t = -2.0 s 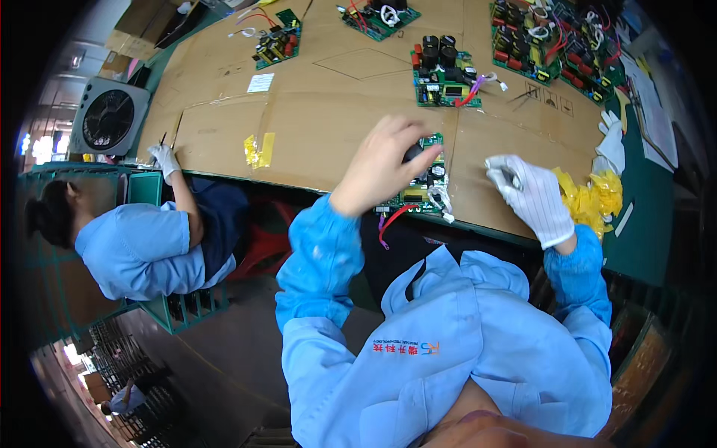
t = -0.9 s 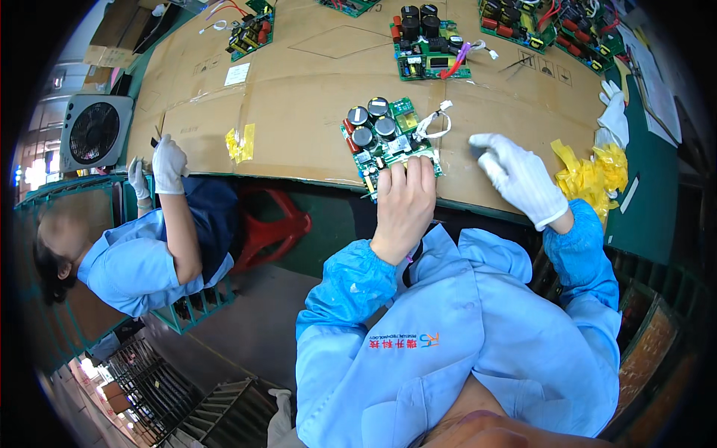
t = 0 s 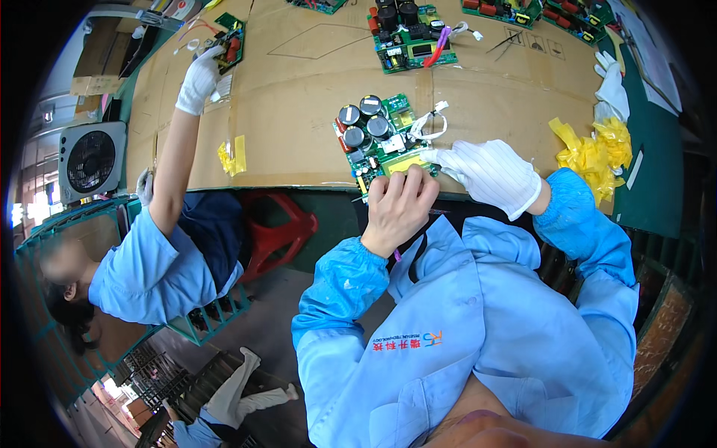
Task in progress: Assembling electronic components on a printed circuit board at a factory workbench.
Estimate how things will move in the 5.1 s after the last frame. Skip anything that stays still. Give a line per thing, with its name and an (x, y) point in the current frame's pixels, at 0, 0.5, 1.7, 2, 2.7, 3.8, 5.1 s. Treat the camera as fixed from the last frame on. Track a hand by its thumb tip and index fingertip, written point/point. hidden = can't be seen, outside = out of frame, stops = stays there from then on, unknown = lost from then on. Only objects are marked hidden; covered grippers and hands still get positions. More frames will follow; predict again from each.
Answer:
small dark blade tool: hidden hidden (438, 144) (439, 145) hidden (442, 109) hidden
strip of yellow tape: (406, 164) (381, 150) hidden hidden hidden hidden hidden
left hand: (418, 187)/(422, 184) (420, 185)/(422, 179) (406, 114)/(399, 101) (408, 116)/(400, 106) (407, 114)/(399, 104) (429, 209)/(434, 184) (439, 201)/(436, 183)
right hand: (460, 172)/(433, 153) (439, 150)/(396, 126) (447, 158)/(446, 136) (451, 157)/(446, 137) (465, 149)/(430, 140) (434, 133)/(438, 102) (453, 145)/(428, 124)

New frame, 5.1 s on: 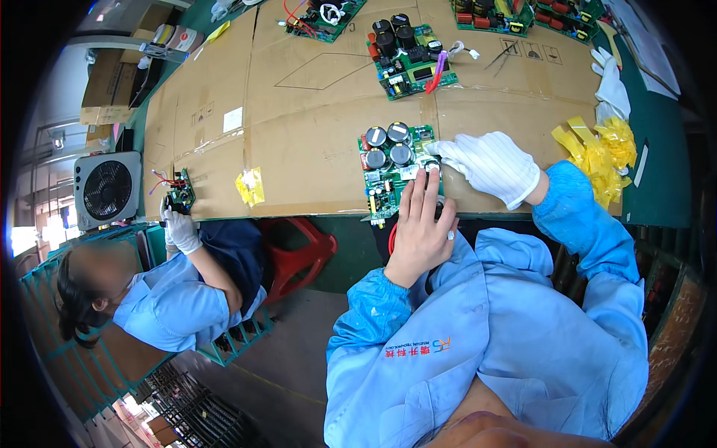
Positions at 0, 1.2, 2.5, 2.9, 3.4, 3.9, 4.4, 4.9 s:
green circuit board with four capacitors: (400, 171) (401, 164) (262, 57) (268, 60) stops
green circuit board with four capacitors: (411, 63) (411, 63) (411, 63) (414, 57) (422, 91) (412, 166) (414, 160) (415, 158)
small dark blade tool: hidden (514, 136) (493, 167) (497, 163) (501, 171) (448, 184) (454, 185) (460, 187)
left hand: (451, 220)/(447, 204) (420, 208)/(436, 161) (286, 56)/(279, 44) (430, 76)/(423, 61) (409, 130)/(416, 111) (400, 240)/(417, 202) (436, 211)/(440, 177) (442, 200)/(443, 176)
right hand: (460, 164)/(435, 146) (513, 145)/(512, 114) (493, 176)/(500, 148) (497, 172)/(502, 146) (495, 186)/(501, 148) (458, 202)/(448, 169) (428, 120)/(429, 109) (486, 123)/(487, 109)

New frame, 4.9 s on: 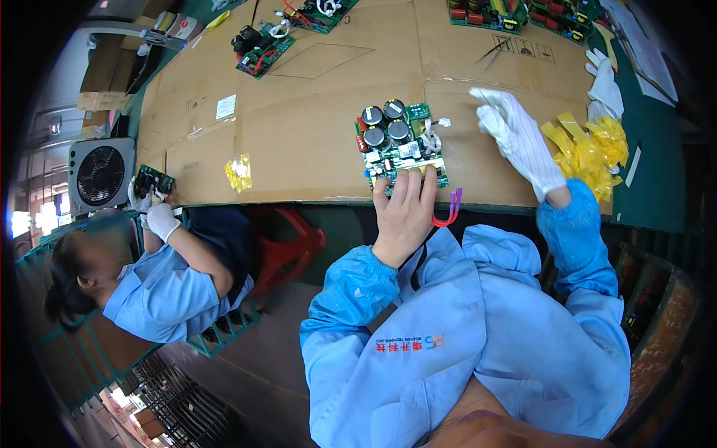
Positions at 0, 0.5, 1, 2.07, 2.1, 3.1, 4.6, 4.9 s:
small dark blade tool: (446, 178) (452, 180) hidden (521, 156) (505, 156) hidden (466, 128) (448, 140)
left hand: (427, 191)/(429, 167) (421, 196)/(430, 188) (423, 196)/(432, 188) (401, 193)/(427, 155) (404, 184)/(427, 146) (428, 141)/(422, 108) (419, 148)/(426, 135) (425, 128)/(410, 104)
right hand: (474, 115)/(475, 103) (463, 188)/(448, 163) (465, 186)/(441, 163) (530, 169)/(530, 146) (513, 169)/(512, 150) (470, 171)/(443, 153) (474, 141)/(477, 124) (459, 144)/(460, 136)

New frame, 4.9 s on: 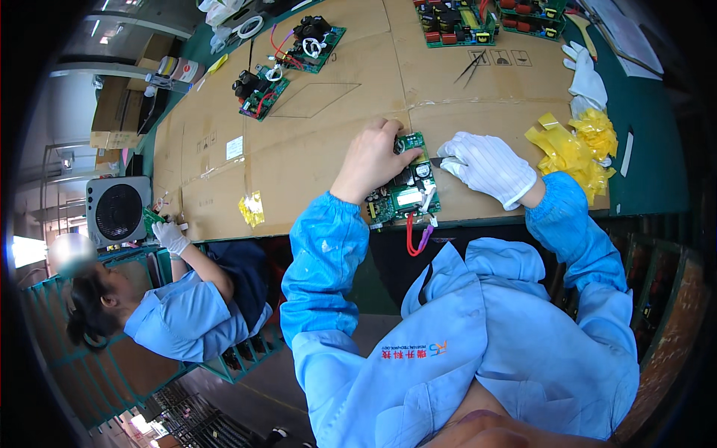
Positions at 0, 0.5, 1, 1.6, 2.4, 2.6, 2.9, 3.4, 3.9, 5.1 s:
green circuit board with four capacitors: (401, 179) (402, 181) (401, 182) (395, 182) (319, 143) (266, 150) (194, 159) (212, 133) stops
large rectangular green circuit board: (457, 20) (457, 20) (457, 20) (457, 20) (457, 20) (457, 20) (457, 20) (457, 20) (457, 20) (378, 136)
small dark blade tool: (438, 161) (436, 165) hidden hidden (494, 165) (476, 174) (472, 179) (473, 180) (467, 179) (442, 179)
left hand: (415, 153)/(399, 132) (417, 142)/(394, 135) (401, 133)/(395, 129) (384, 126)/(386, 124) (301, 145)/(310, 133) (250, 161)/(258, 149) (189, 159)/(198, 150) (200, 143)/(207, 138) (418, 15)/outside (331, 164)/(352, 143)
right hand: (448, 165)/(449, 156) (448, 168)/(448, 160) (452, 156)/(417, 152) (592, 172)/(581, 145) (496, 171)/(495, 139) (483, 183)/(477, 152) (476, 187)/(472, 157) (473, 192)/(475, 161) (467, 191)/(472, 162) (449, 192)/(445, 168)

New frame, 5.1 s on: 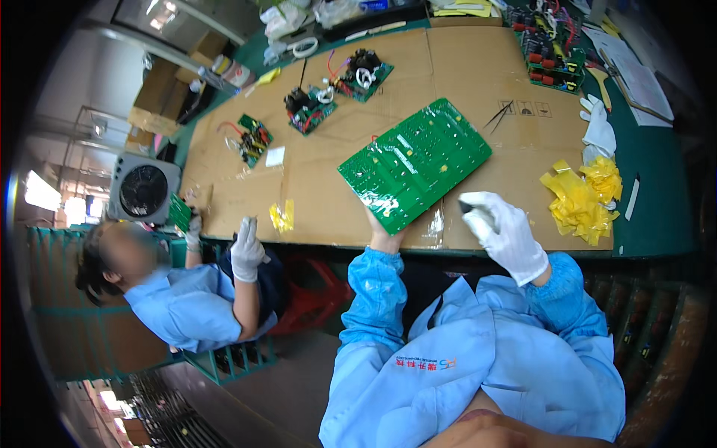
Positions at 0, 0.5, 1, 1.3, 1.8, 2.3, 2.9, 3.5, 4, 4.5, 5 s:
small dark blade tool: (466, 207) (410, 234) (407, 221) (405, 214) (402, 200) (399, 195) (426, 179) (455, 156) (458, 181) (466, 158) hidden
left hand: (365, 185)/(387, 170) (388, 203)/(406, 189) (421, 212)/(414, 203) (404, 217)/(409, 199) (417, 218)/(410, 200) unknown
right hand: (470, 220)/(469, 198) (422, 242)/(405, 220) (439, 249)/(425, 227) (454, 214)/(442, 199) (414, 208)/(398, 193) (410, 202)/(395, 187) (433, 186)/(420, 170) (459, 163)/(444, 151) (465, 188)/(452, 173) (469, 165)/(457, 152) (435, 140)/(423, 129)

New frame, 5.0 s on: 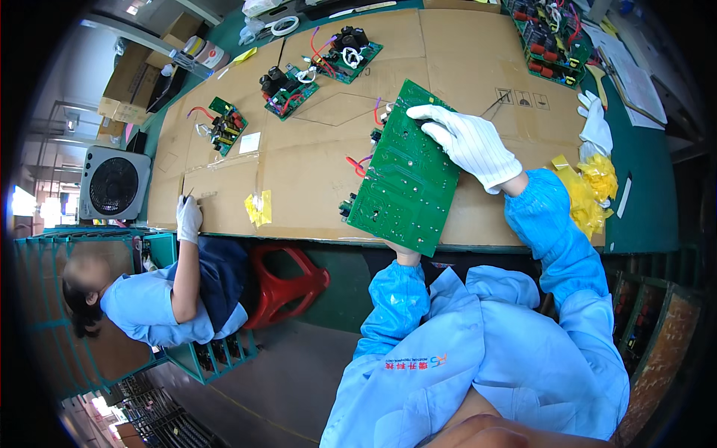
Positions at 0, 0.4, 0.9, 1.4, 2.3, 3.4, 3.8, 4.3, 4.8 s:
large rectangular green circuit board: hidden hidden hidden hidden (465, 199) (426, 200) (424, 203) (447, 200) (441, 218)
right hand: (431, 129)/(418, 116) (431, 124)/(418, 114) (446, 115)/(437, 101) (450, 99)/(440, 90) (576, 184)/(576, 157) (419, 166)/(425, 143) (435, 168)/(432, 152) (476, 132)/(476, 123) (455, 199)/(446, 173)

